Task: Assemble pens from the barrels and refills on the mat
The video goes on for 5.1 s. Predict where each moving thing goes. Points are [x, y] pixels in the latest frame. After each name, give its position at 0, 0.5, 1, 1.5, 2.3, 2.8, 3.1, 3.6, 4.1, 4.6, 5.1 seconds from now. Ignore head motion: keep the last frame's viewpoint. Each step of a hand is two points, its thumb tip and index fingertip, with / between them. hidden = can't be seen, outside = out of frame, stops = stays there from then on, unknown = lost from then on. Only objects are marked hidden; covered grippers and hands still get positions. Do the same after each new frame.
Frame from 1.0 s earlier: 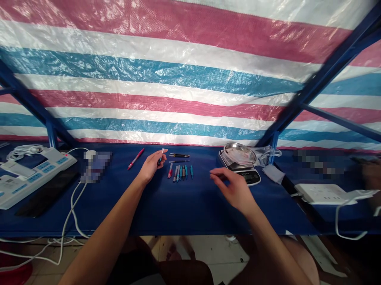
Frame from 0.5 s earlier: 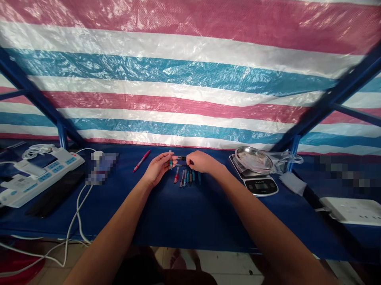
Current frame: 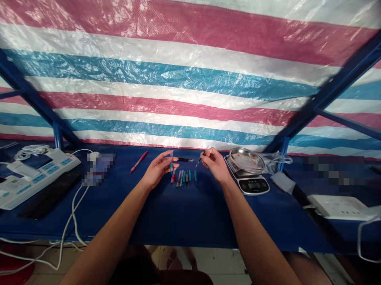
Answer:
clear pen barrel with blue grip: [172, 163] [177, 171] [179, 173] [182, 182] [176, 167] [179, 172] [180, 175] [182, 181] [182, 183] [184, 188] [184, 187]
thin pen refill: [199, 160] [199, 162] [203, 160] [198, 164] [174, 154] [179, 157] [182, 161] [188, 168] [190, 168] [193, 172] hidden
teal pen top: [195, 176] [195, 176] [195, 176] [195, 174] [195, 172] [195, 174] [200, 164] [200, 163] [207, 155] [204, 157] [197, 164]
left hand: [172, 159]/[173, 152] [179, 165]/[182, 159] [182, 168]/[185, 163] [188, 177]/[193, 175] [175, 162]/[177, 154] [178, 166]/[181, 161] [181, 169]/[183, 163] [184, 176]/[186, 169] [184, 177]/[187, 170] [187, 183]/[190, 176] [187, 181]/[190, 176]
right hand: [202, 157]/[209, 157] [200, 165]/[197, 156] [199, 156]/[192, 159] [192, 162]/[189, 171] [196, 175]/[193, 169] [198, 177]/[194, 173] [200, 168]/[197, 162] [200, 161]/[198, 155] [208, 155]/[204, 154] [205, 155]/[200, 157] [196, 165]/[192, 166]

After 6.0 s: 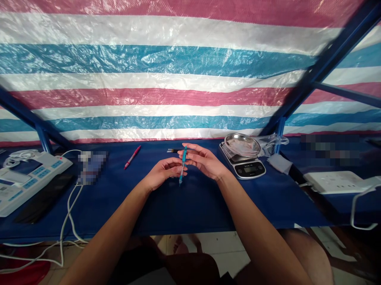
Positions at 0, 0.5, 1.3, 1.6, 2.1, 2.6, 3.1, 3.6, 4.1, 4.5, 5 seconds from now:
clear pen barrel with blue grip: [181, 177] [182, 177] [181, 177] [181, 178] [182, 176] [164, 155] [172, 160] [141, 150] [137, 155] [134, 159] [131, 163]
teal pen top: [185, 154] [187, 155] [188, 158] [189, 158] [189, 158] [159, 138] [163, 142] [150, 141] [137, 150] stops
left hand: [182, 168]/[184, 164] [183, 170]/[186, 165] [183, 170]/[186, 165] [183, 171]/[186, 165] [184, 171]/[186, 166] [162, 151]/[161, 144] [169, 154]/[168, 147] [147, 149]/[146, 144] [138, 152]/[135, 151] [139, 155]/[135, 153] [172, 163]/[170, 162]
right hand: [189, 156]/[184, 145] [188, 155]/[184, 148] [187, 159]/[185, 147] [187, 159]/[185, 149] [186, 158]/[186, 152] [188, 150]/[185, 150] [180, 162]/[180, 168] [185, 153]/[186, 162] [187, 152]/[187, 159] [188, 150]/[190, 156] [188, 152]/[185, 152]

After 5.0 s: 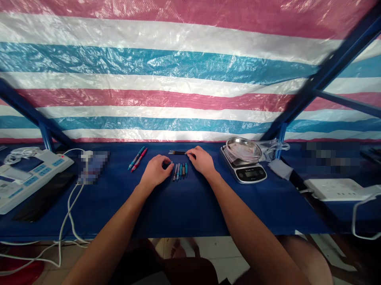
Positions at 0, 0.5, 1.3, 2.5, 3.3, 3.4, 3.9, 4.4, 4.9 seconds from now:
clear pen barrel with red grip: [168, 165] [166, 160] [169, 164] [169, 164] [169, 162] [169, 162] [169, 161] [174, 162] [166, 157]
thin pen refill: [179, 154] [179, 158] [178, 161] [178, 161] [178, 161] [178, 161] [178, 160] [180, 161] [166, 144]
left hand: [174, 164]/[171, 164] [168, 161]/[167, 160] [166, 157]/[169, 156] [165, 165]/[167, 163] [165, 162]/[168, 159] [166, 163]/[168, 159] [165, 161]/[168, 157] [171, 162]/[176, 160] [165, 153]/[166, 146]
right hand: [190, 154]/[187, 155] [192, 157]/[189, 160] [192, 158]/[189, 161] [191, 159]/[189, 161] [191, 159]/[189, 161] [191, 159]/[189, 161] [191, 159]/[189, 161] [190, 160]/[188, 162] [193, 150]/[192, 149]

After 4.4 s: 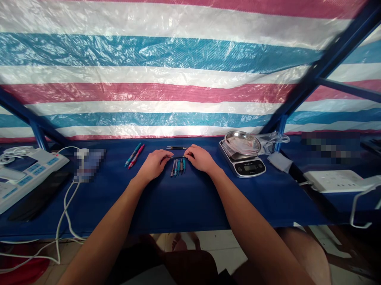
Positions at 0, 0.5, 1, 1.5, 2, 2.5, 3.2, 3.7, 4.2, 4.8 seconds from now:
clear pen barrel with red grip: [170, 158] [162, 153] [161, 154] [167, 158] [175, 157] [175, 158] [173, 165] [176, 169] [179, 172] [180, 171]
thin pen refill: [177, 157] [163, 140] [162, 141] [167, 146] [182, 151] [180, 152] [178, 157] hidden hidden hidden
teal pen top: [184, 164] [184, 164] [184, 165] [188, 154] [195, 140] [191, 143] [186, 148] [187, 152] [182, 151] [182, 153]
left hand: [169, 158]/[174, 156] [161, 148]/[163, 142] [162, 150]/[160, 139] [168, 154]/[167, 145] [175, 159]/[177, 155] [176, 159]/[177, 154] [176, 162]/[178, 153] [179, 165]/[181, 154] stops
right hand: [188, 155]/[186, 157] [191, 145]/[190, 144] [183, 177]/[179, 156] [186, 160]/[184, 150] [203, 135]/[196, 144] [201, 135]/[192, 147] [189, 147]/[185, 145] [181, 156]/[183, 154] [180, 158]/[179, 152] [182, 157]/[181, 149]

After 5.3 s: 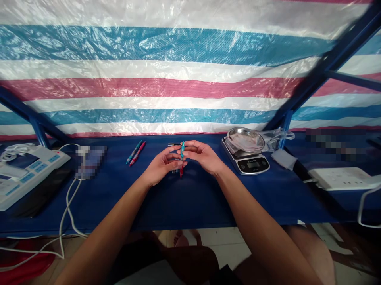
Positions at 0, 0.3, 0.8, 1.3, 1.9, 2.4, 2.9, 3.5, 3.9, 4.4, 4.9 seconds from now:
clear pen barrel with red grip: [182, 169] [181, 169] [182, 170] [181, 169] hidden hidden [125, 158] stops
teal pen top: [182, 150] [182, 151] [183, 151] [181, 148] hidden hidden [134, 146] stops
clear pen barrel with grey grip: [174, 166] [174, 166] [174, 166] [174, 166] [174, 166] [174, 166] [174, 165] [169, 156] [169, 155] [171, 155] [168, 157]
thin pen refill: hidden hidden hidden hidden hidden hidden [177, 146] [179, 152] [179, 153] stops
left hand: [181, 163]/[181, 148] [182, 163]/[182, 150] [182, 164]/[182, 151] [181, 161]/[181, 147] [139, 147]/[133, 138] [151, 147]/[147, 143] [177, 163]/[178, 158] [166, 158]/[167, 149] [166, 157]/[167, 149] [169, 156]/[170, 150] [149, 164]/[149, 158]
right hand: [184, 154]/[182, 145] [184, 154]/[181, 144] [185, 153]/[182, 145] [186, 149]/[183, 144] [190, 145]/[187, 146] [189, 145]/[187, 146] [187, 150]/[182, 146] [188, 150]/[186, 150] stops

